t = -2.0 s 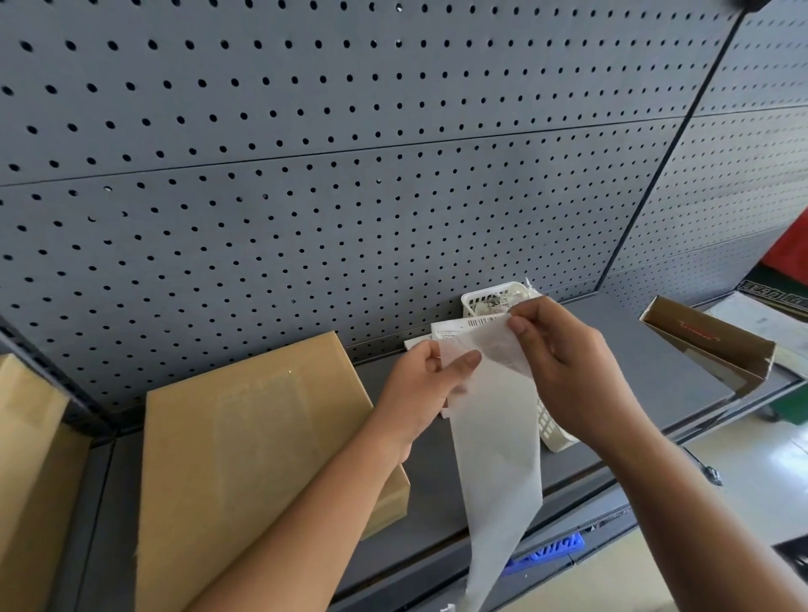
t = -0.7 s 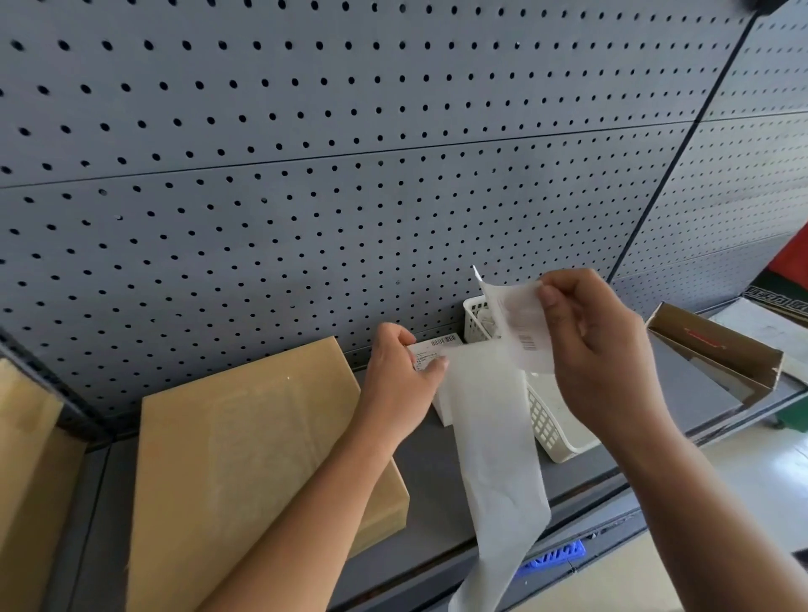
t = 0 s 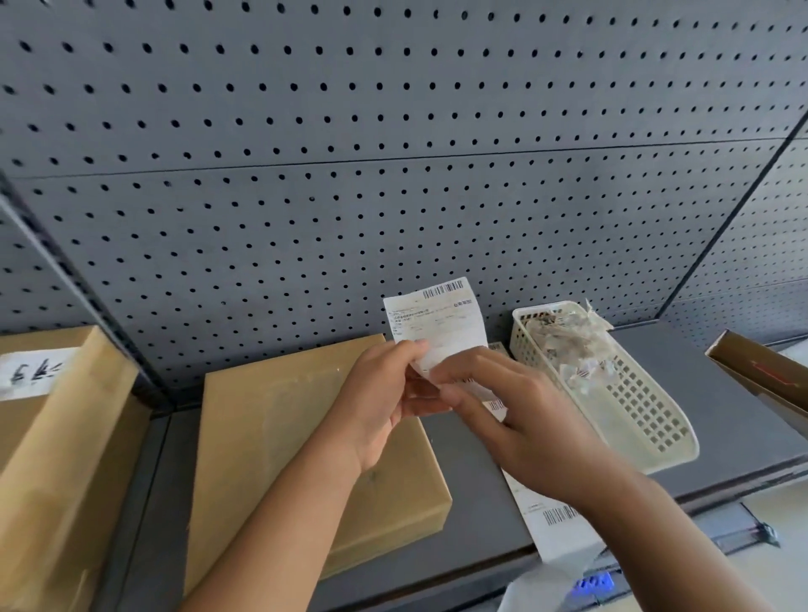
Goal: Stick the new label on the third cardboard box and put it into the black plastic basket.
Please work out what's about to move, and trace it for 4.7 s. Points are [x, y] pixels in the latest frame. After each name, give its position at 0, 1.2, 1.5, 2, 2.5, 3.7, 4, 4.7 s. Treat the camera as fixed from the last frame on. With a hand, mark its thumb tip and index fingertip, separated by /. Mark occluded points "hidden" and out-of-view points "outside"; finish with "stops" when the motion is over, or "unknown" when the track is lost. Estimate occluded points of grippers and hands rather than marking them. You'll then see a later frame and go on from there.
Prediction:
new white shipping label: [437, 328] [342, 385] [319, 405] [313, 429] [315, 432] [314, 442] [315, 439] [310, 435]
left hand: [424, 344]/[449, 335] [296, 377]/[289, 361] [275, 400]/[253, 388] [271, 422]/[251, 414] [273, 421]/[257, 411] [303, 409]/[296, 364] [296, 413]/[284, 366] [287, 446]/[292, 388]
right hand: [446, 388]/[437, 379] [378, 360]/[380, 389] [350, 376]/[358, 405] [344, 400]/[358, 422] [348, 401]/[364, 420] [315, 416]/[311, 388] [318, 415]/[326, 386] [313, 452]/[305, 412]

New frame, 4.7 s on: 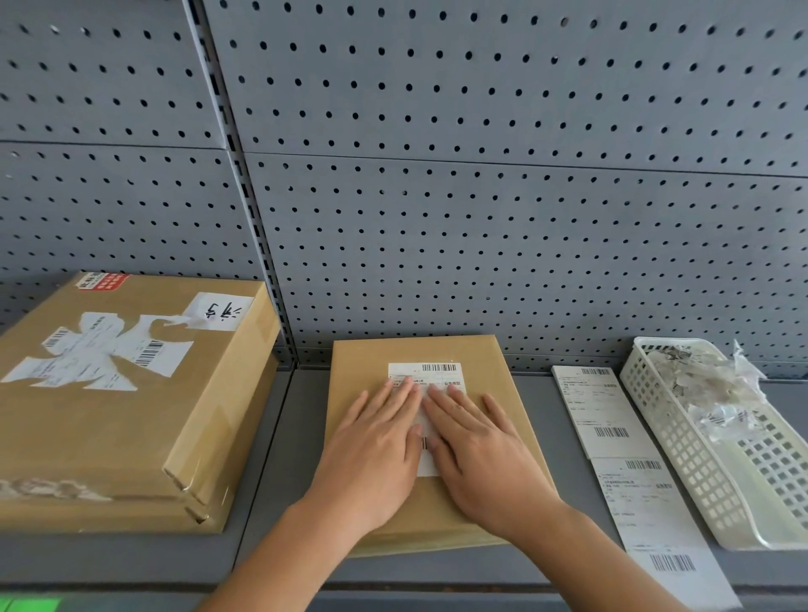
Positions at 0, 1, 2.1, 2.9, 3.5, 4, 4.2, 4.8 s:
plain cardboard box: [429, 442] [429, 442] [429, 442] [434, 431] [580, 460] outside outside hidden
new white shipping label: [427, 410] [427, 410] [427, 410] [435, 416] [572, 438] outside outside hidden
left hand: [420, 420]/[420, 369] [410, 454]/[403, 391] [394, 474]/[346, 403] [377, 439]/[360, 405] [501, 451]/[487, 403] outside outside outside
right hand: [434, 432]/[425, 394] [443, 464]/[443, 413] [478, 490]/[481, 447] [499, 451]/[514, 417] [664, 505]/[689, 460] outside outside unknown

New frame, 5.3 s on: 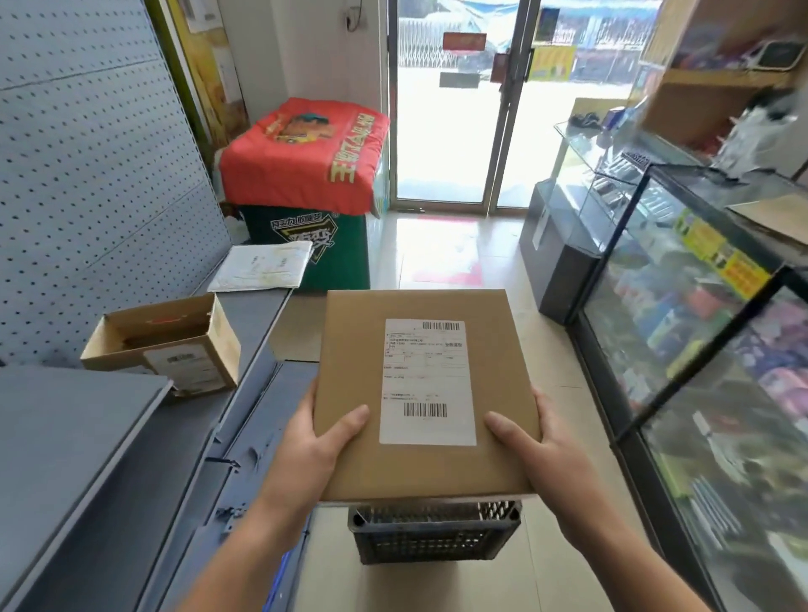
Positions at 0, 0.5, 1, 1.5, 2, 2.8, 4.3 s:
plain cardboard box: [425, 394] [436, 345] [449, 340] [454, 348] [433, 375] [429, 390] [424, 359]
new white shipping label: [427, 381] [436, 336] [450, 331] [455, 343] [433, 371] [429, 387] [424, 351]
left hand: [365, 405]/[348, 373] [389, 355]/[376, 335] [415, 340]/[397, 329] [428, 354]/[408, 345] [413, 380]/[394, 377] [408, 400]/[390, 387] [310, 317]/[300, 303]
right hand: [492, 417]/[507, 385] [486, 368]/[503, 344] [488, 357]/[507, 343] [487, 365]/[496, 351] [462, 386]/[472, 374] [456, 401]/[468, 390] [396, 293]/[388, 287]

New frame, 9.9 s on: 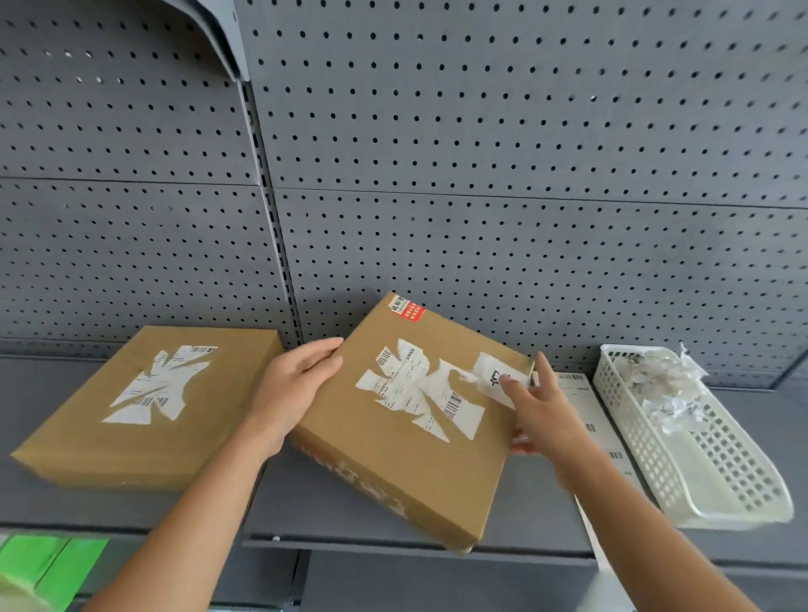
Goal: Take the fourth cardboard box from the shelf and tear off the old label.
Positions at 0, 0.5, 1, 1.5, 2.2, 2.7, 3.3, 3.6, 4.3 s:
cardboard box with torn label and red sticker: [410, 416] [434, 453] [427, 453] [446, 423] [439, 436] stops
left hand: [337, 356]/[345, 338] [336, 353]/[351, 366] [341, 417]/[306, 404] [365, 357]/[364, 339] [369, 371]/[351, 348] [386, 378]/[393, 360] stops
right hand: [501, 377]/[533, 351] [545, 428]/[546, 431] [492, 392]/[484, 404] [511, 393]/[517, 409] [506, 411]/[527, 404] [493, 388]/[483, 376] [466, 376]/[445, 368] [455, 370]/[437, 367] [456, 369]/[437, 372]

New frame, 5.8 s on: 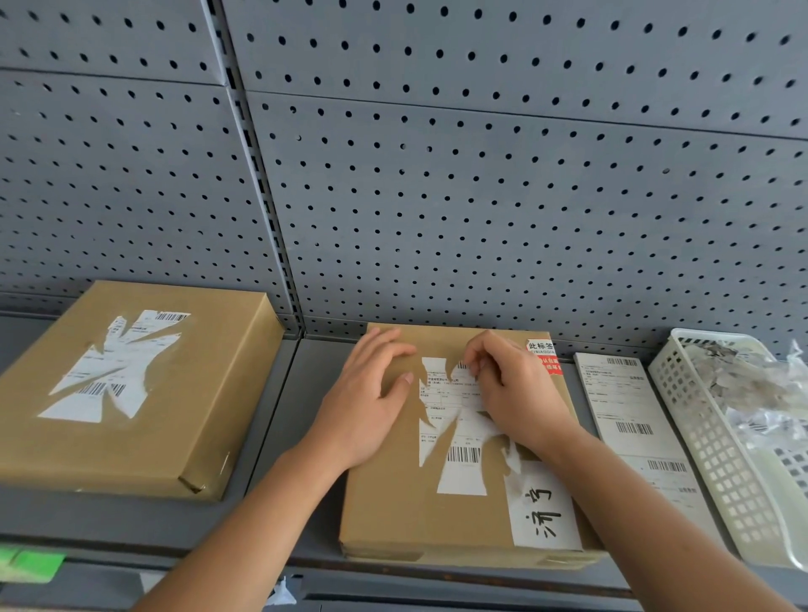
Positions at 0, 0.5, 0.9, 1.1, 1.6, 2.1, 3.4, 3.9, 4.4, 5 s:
small scrap of old label: [465, 370] [465, 370] [465, 370] [465, 370] [465, 370] [465, 370] [460, 368] [464, 370] [485, 373] [531, 355]
right hand: [494, 366]/[470, 364] [490, 369]/[462, 360] [489, 370]/[469, 365] [489, 371]/[466, 361] [488, 369]/[467, 359] [475, 366]/[461, 355] [483, 369]/[458, 356] [471, 362]/[464, 362] [493, 357]/[485, 362] [537, 355]/[532, 351]

